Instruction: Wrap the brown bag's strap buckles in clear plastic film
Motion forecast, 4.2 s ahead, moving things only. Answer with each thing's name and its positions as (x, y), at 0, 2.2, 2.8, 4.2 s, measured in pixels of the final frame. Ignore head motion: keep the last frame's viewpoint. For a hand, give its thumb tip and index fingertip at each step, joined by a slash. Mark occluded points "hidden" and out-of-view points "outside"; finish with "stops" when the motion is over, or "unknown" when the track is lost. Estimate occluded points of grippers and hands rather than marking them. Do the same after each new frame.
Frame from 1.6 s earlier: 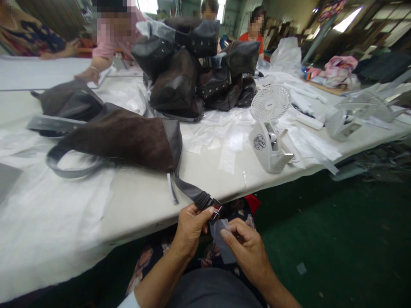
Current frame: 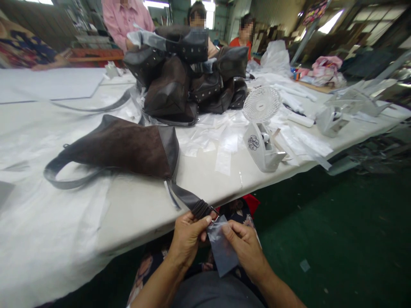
brown suede bag with buckled strap: (127, 148) (119, 156) (123, 150) (127, 149)
small clear plastic sleeve: (222, 246) (196, 246) (201, 248) (203, 241)
left hand: (213, 216)/(211, 214) (166, 232)/(175, 234) (188, 220)/(188, 231) (184, 228)/(188, 232)
right hand: (224, 226)/(222, 238) (194, 230)/(192, 236) (202, 223)/(200, 231) (203, 215)/(203, 221)

